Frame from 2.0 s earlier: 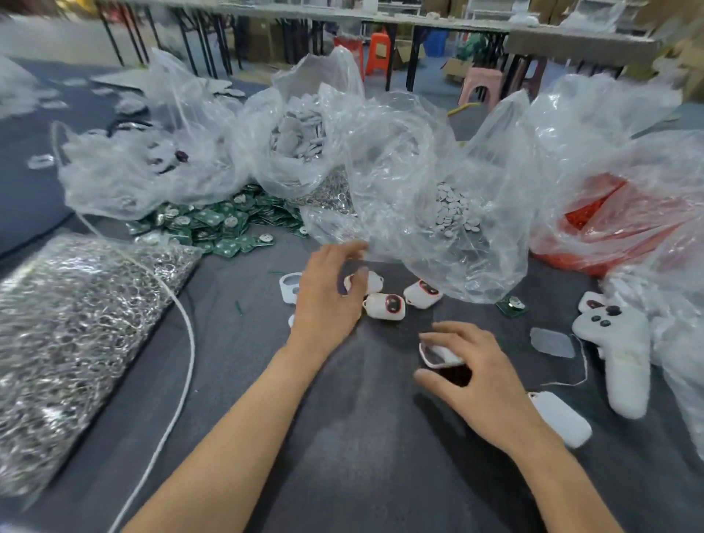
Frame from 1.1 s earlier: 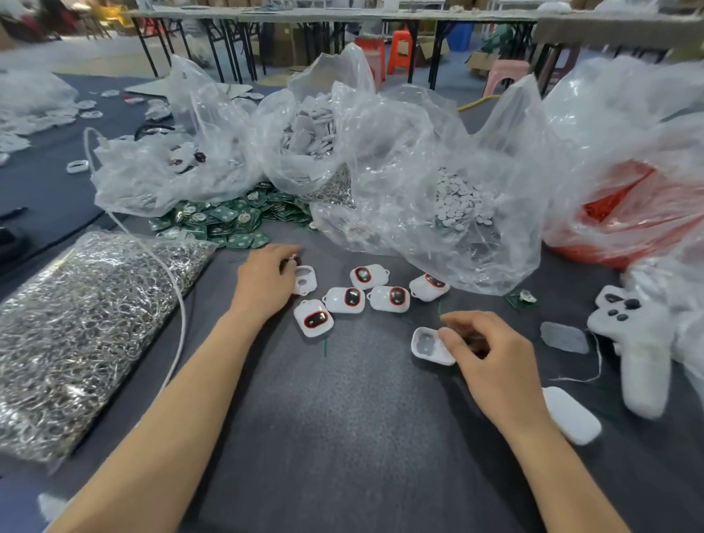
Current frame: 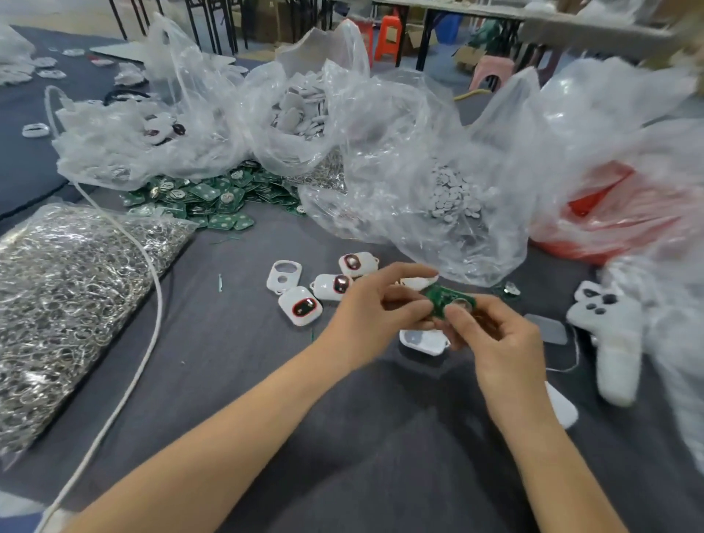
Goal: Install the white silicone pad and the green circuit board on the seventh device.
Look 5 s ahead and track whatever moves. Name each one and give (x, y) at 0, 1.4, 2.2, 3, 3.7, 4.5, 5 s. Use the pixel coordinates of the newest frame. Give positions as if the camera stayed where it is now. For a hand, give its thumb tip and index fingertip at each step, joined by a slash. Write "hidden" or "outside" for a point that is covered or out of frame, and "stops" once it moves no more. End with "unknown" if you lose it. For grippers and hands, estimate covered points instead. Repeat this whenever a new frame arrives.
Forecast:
green circuit board with coin battery: (449, 301) (456, 314) (478, 297) (439, 331) (436, 338) stops
left hand: (424, 304)/(437, 279) (423, 351)/(426, 324) (433, 344)/(417, 295) (435, 361)/(440, 296) (434, 360)/(439, 298) stops
right hand: (445, 305)/(444, 301) (455, 313)/(465, 303) (490, 303)/(490, 285) (449, 329)/(439, 312) (445, 335)/(437, 320) (446, 336)/(436, 317) (440, 339)/(435, 320)

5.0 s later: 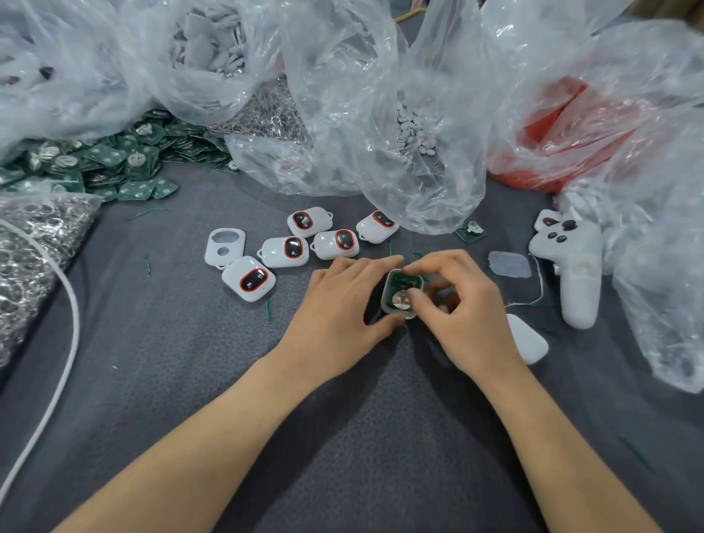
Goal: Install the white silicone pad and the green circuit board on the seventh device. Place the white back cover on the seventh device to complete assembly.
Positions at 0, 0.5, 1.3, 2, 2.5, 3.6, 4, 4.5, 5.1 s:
white device shell with red-ringed black window: (403, 296) (401, 296) (402, 279) (400, 271) (269, 198) (192, 173) (288, 194) (366, 258) (368, 263)
green circuit board with coin battery: (405, 292) (403, 292) (403, 275) (400, 269) (269, 195) (191, 169) (287, 189) (367, 253) (368, 258)
white back cover: hidden hidden hidden hidden hidden hidden (263, 92) (421, 220) (408, 237)
left hand: (405, 316)/(404, 252) (407, 315)/(406, 253) (400, 289)/(415, 266) (398, 282)/(401, 266) (271, 202)/(271, 191) (194, 172)/(193, 153) (291, 192)/(289, 168) (369, 259)/(379, 226) (373, 265)/(381, 234)
right hand: (408, 292)/(402, 273) (406, 289)/(403, 272) (405, 284)/(413, 265) (403, 274)/(407, 263) (229, 119)/(243, 114) (229, 26)/(239, 9) (259, 105)/(260, 59) (424, 221)/(433, 201) (407, 235)/(418, 216)

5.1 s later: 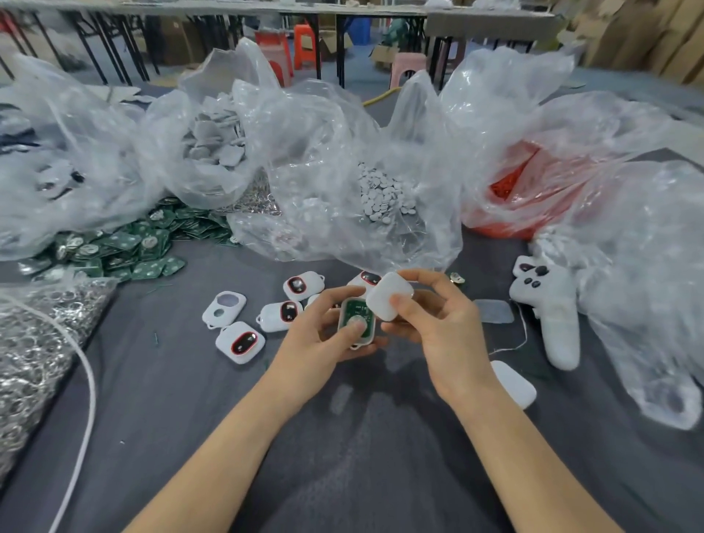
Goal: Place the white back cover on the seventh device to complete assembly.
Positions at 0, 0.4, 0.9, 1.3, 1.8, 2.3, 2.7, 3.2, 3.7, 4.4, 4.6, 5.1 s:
white device shell with red-ringed black window: (356, 322) (357, 322) (359, 326) (367, 332) (369, 333) (373, 329) (372, 333) (365, 338) (362, 307) (370, 318) stops
green circuit board with coin battery: (356, 318) (357, 317) (359, 322) (367, 329) hidden hidden hidden hidden hidden hidden hidden hidden
white back cover: (389, 297) (391, 297) (387, 306) (384, 307) (371, 328) (372, 325) (372, 328) (364, 335) (361, 304) (369, 315) stops
left hand: (361, 324)/(366, 294) (363, 320)/(368, 294) (349, 312)/(368, 290) (353, 318)/(377, 297) (370, 333)/(374, 292) (362, 329)/(369, 323) (360, 328)/(367, 325) (352, 320)/(364, 327) (346, 304)/(354, 293) (358, 312)/(367, 309) (362, 314)/(374, 304) (360, 325)/(368, 315)
right hand: (388, 295)/(396, 277) (392, 296)/(397, 283) (392, 298)/(395, 290) (390, 299)/(387, 292) (376, 320)/(377, 306) (379, 317)/(379, 315) (377, 319)/(382, 320) (364, 326)/(365, 323) (366, 312)/(366, 294) (371, 316)/(367, 298) (367, 315)/(362, 299) (363, 317)/(364, 309)

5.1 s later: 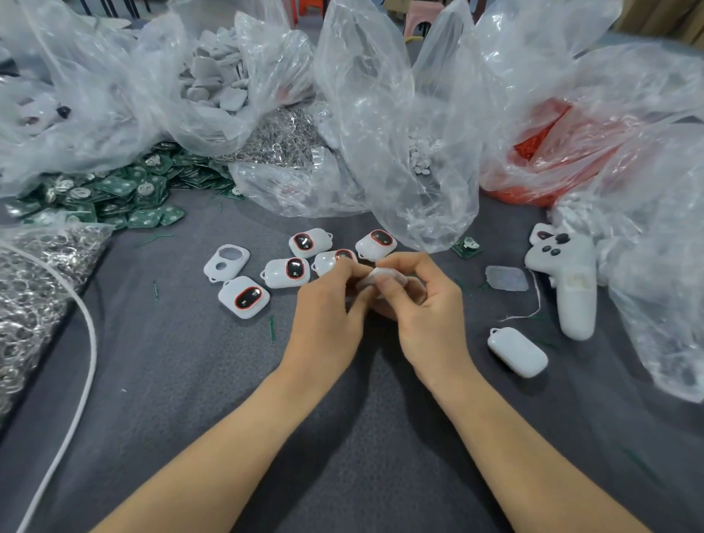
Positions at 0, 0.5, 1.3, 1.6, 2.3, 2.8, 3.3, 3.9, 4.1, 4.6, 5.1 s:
white device shell with red-ringed black window: (382, 281) (379, 267) (382, 261) (385, 258) (376, 266) (381, 263) (374, 278) stops
white back cover: (382, 277) (379, 263) hidden hidden (376, 262) (384, 261) (374, 275) (375, 266) stops
left hand: (371, 284)/(379, 274) (366, 278)/(372, 266) (371, 275)/(381, 257) (373, 274)/(382, 260) (370, 262)/(381, 253) (372, 267)/(375, 264) (371, 269)/(376, 261) (381, 279)/(379, 252) (365, 270)/(377, 250) (368, 274)/(374, 258) (370, 260)/(375, 262)
right hand: (375, 275)/(377, 266) (374, 271)/(381, 248) (401, 261)/(388, 262) (404, 260)/(394, 265) (390, 260)/(382, 255) (384, 267)/(391, 246) (379, 271)/(378, 263) (390, 268)/(396, 248) (376, 284)/(376, 247) (376, 282)/(377, 261) (380, 270)/(384, 264)

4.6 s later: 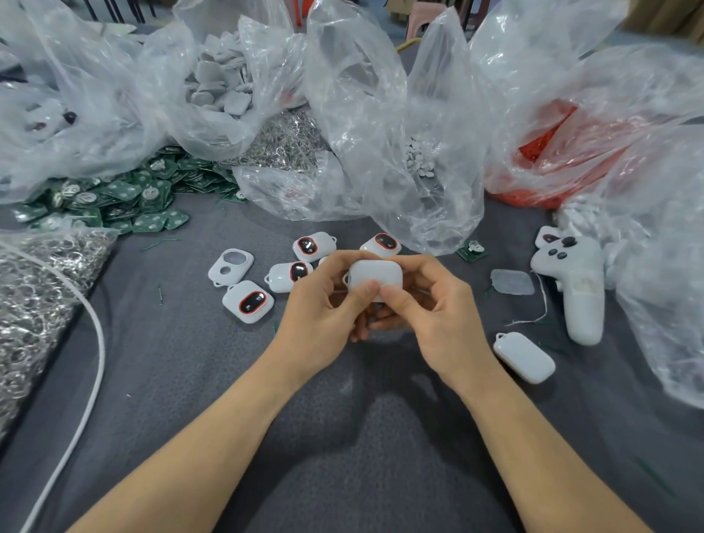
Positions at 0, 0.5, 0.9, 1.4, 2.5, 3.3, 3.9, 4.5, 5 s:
white device shell with red-ringed black window: (375, 279) (378, 278) (370, 291) (378, 282) (382, 328) (369, 324) (359, 322) (371, 280) (374, 273)
left hand: (372, 279)/(378, 263) (374, 266)/(379, 267) (367, 276)/(361, 289) (374, 278)/(374, 269) (386, 349)/(372, 296) (428, 306)/(403, 309) (367, 323)/(366, 265) (374, 288)/(374, 278) (361, 252)/(389, 294)
right hand: (380, 287)/(381, 266) (384, 275)/(388, 269) (376, 280)/(380, 281) (386, 280)/(379, 267) (415, 206)/(404, 229) (431, 287)/(427, 306) (360, 249)/(355, 275) (382, 262)/(377, 275) (382, 257)/(384, 297)

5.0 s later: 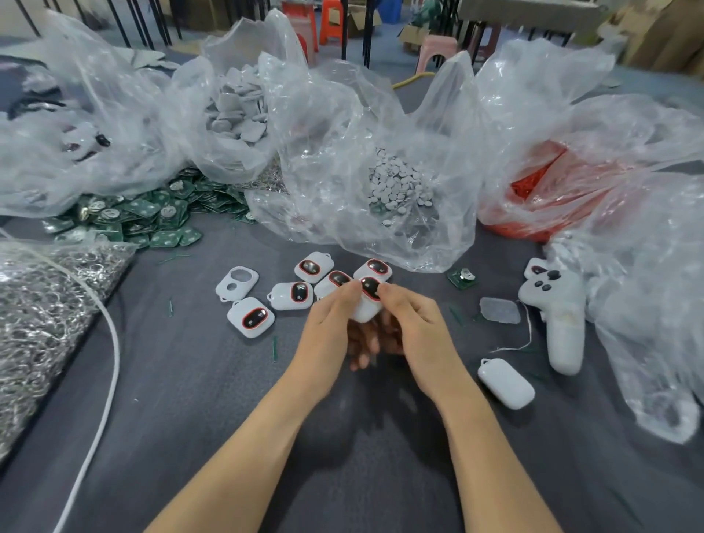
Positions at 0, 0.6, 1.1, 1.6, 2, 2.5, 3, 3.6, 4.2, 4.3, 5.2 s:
white device shell with red-ringed black window: (367, 298) (352, 293) (364, 296) (363, 305) (367, 295) (363, 289) (356, 280) (366, 292) (371, 306) (372, 305) (403, 347)
white back cover: hidden hidden hidden hidden hidden hidden (356, 278) (366, 290) (371, 304) (372, 303) (404, 345)
assembled white keychain device: (506, 384) (506, 384) (506, 384) (506, 384) (506, 384) (506, 384) (506, 384) (506, 384) (506, 384) (506, 384) (462, 314)
left hand: (356, 278)/(381, 317) (347, 272)/(374, 305) (362, 286)/(370, 294) (361, 289)/(370, 301) (382, 305)/(375, 302) (365, 301)/(379, 284) (358, 287)/(346, 246) (357, 287)/(362, 278) (357, 291)/(359, 303) (354, 288)/(360, 299) (410, 354)/(419, 326)
right hand: (375, 283)/(375, 321) (365, 283)/(363, 302) (369, 291)/(364, 286) (370, 297)/(361, 294) (377, 289)/(366, 283) (374, 290)/(368, 279) (371, 294)/(367, 273) (382, 284)/(374, 272) (366, 291)/(366, 293) (366, 286)/(367, 294) (472, 305)/(460, 276)

